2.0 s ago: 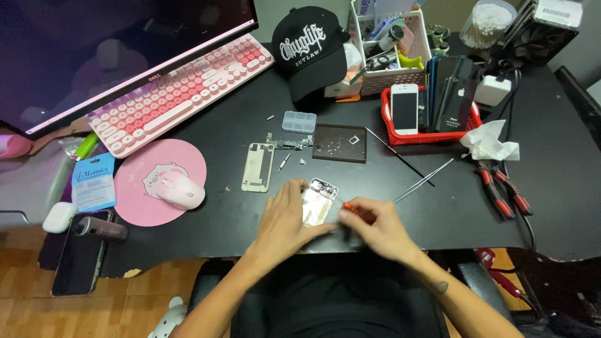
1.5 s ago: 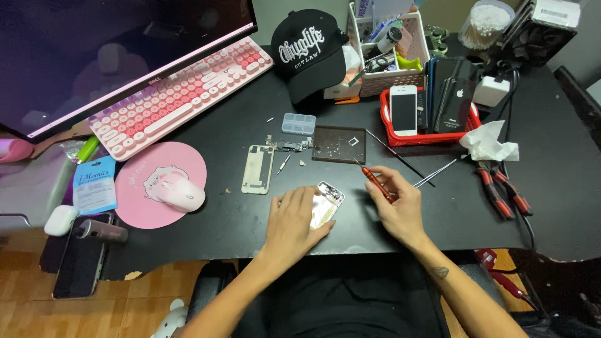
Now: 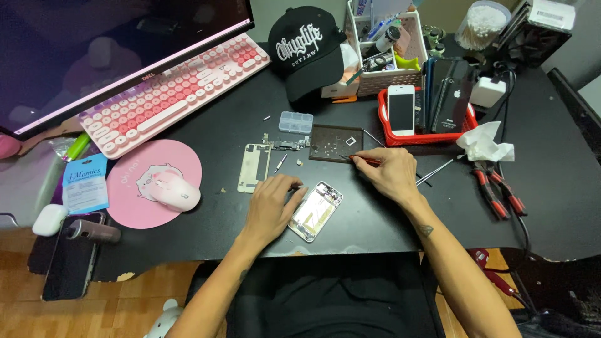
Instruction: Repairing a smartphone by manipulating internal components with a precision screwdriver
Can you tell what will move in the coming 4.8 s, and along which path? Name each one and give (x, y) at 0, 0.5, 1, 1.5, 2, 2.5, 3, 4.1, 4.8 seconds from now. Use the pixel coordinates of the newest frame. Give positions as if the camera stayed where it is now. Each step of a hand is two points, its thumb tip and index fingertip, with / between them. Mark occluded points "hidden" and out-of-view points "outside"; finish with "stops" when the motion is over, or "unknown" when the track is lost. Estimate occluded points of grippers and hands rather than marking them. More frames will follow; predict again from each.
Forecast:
red precision screwdriver: (366, 160) (366, 158) (367, 160) (355, 206) (353, 211) stops
left hand: (305, 190)/(300, 187) (304, 190)/(300, 187) (302, 187)/(300, 186) (325, 212)/(312, 196) (322, 212)/(313, 202) (319, 208)/(316, 207) stops
right hand: (357, 159)/(356, 153) (356, 160)/(356, 153) (356, 158)/(355, 150) (340, 206)/(335, 203) (338, 209)/(335, 205) (337, 211)/(333, 207) stops

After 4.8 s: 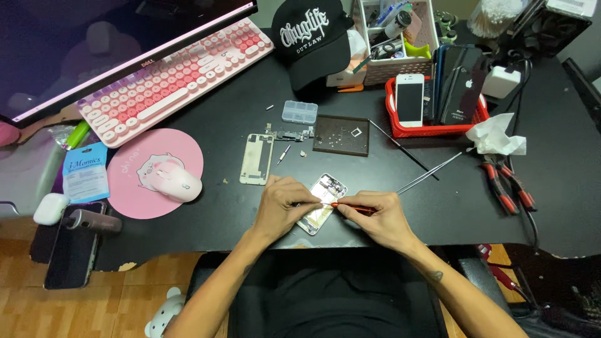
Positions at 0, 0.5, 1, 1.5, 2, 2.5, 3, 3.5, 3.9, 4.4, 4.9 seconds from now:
red precision screwdriver: (354, 207) (354, 207) (354, 207) (354, 207) (354, 207) (361, 201) (362, 197) (371, 200) (363, 197) (363, 204) (364, 208)
opened white smartphone chassis: (320, 203) (321, 203) (321, 203) (322, 203) (321, 203) (323, 204) (348, 203) (348, 203) (348, 203) (349, 207) (347, 208)
left hand: (322, 203)/(321, 203) (323, 205)/(321, 204) (323, 205)/(321, 203) (323, 204)/(322, 202) (328, 211)/(323, 193) (334, 241)/(307, 200) (319, 232)/(308, 195) (320, 203)/(327, 168) (325, 210)/(342, 150) (327, 226)/(345, 137) (358, 248)/(308, 166)
right hand: (339, 207)/(334, 203) (338, 209)/(337, 202) (338, 209)/(338, 203) (339, 209)/(338, 202) (338, 209)/(337, 202) (351, 202)/(348, 191) (351, 197)/(352, 190) (360, 200)/(362, 195) (354, 196)/(353, 193) (355, 203)/(355, 198) (355, 207)/(355, 202)

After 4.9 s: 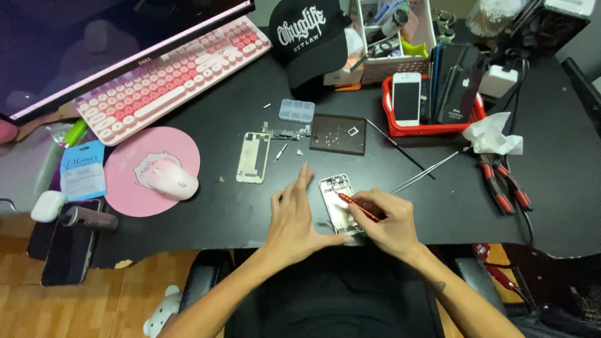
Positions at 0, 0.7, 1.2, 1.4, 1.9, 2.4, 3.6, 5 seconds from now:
red precision screwdriver: (359, 207) (355, 201) (356, 193) (356, 193) (353, 193) (353, 191) (349, 188) (347, 189)
left hand: (352, 245)/(304, 164) (346, 245)/(306, 159) (344, 240)/(305, 151) stops
right hand: (351, 205)/(351, 200) (347, 199)/(347, 194) (346, 191)/(346, 186) (345, 190)/(346, 186) (343, 190)/(346, 187) (345, 190)/(345, 187) (343, 191)/(342, 181) (337, 191)/(340, 177)

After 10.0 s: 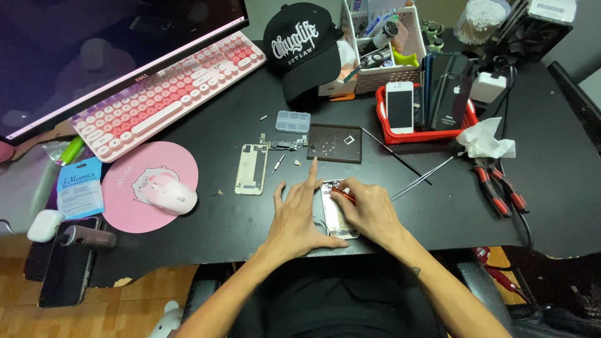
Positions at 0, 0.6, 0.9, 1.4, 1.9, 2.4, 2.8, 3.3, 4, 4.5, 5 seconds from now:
red precision screwdriver: (346, 195) (347, 192) (346, 196) (365, 168) (364, 165) (365, 163) (365, 163) (365, 162) (365, 162) (365, 161) (377, 143)
left hand: (348, 249)/(314, 162) (347, 250)/(314, 162) (353, 249)/(315, 166) (350, 240)/(304, 161) (346, 244)/(308, 165) (344, 239)/(304, 162) (338, 229)/(297, 162) stops
right hand: (337, 195)/(340, 189) (336, 193)/(339, 191) (337, 197)/(341, 192) (355, 167)/(355, 160) (354, 163)/(354, 157) (357, 161)/(356, 155) (356, 161)/(355, 155) (357, 161)/(356, 154) (357, 160)/(357, 154) (356, 160)/(357, 153) (370, 142)/(375, 139)

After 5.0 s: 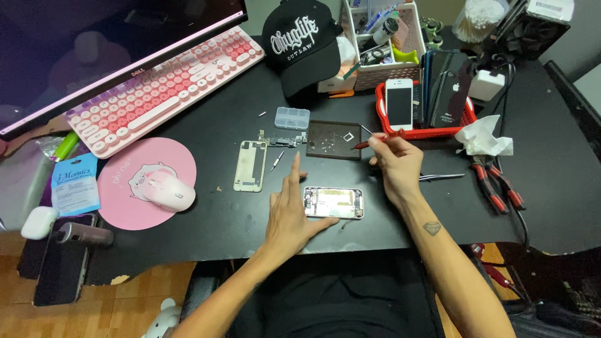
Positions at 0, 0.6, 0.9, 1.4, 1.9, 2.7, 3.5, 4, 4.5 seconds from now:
red precision screwdriver: (377, 140) (367, 137) (367, 138) (367, 137) (371, 137) (371, 137) (373, 149) (370, 183) (367, 186)
left hand: (336, 225)/(295, 157) (337, 224)/(295, 157) (337, 224)/(295, 157) (337, 225)/(295, 157) (336, 225)/(295, 157) (336, 225)/(295, 156) (323, 202)/(311, 177) (334, 216)/(313, 189) (332, 211)/(318, 187)
right hand: (370, 139)/(375, 136) (364, 134)/(361, 134) (363, 135)/(361, 134) (365, 134)/(362, 135) (368, 134)/(365, 135) (368, 134)/(366, 134) (370, 144)/(366, 146) (368, 181)/(363, 182) (364, 183)/(360, 184)

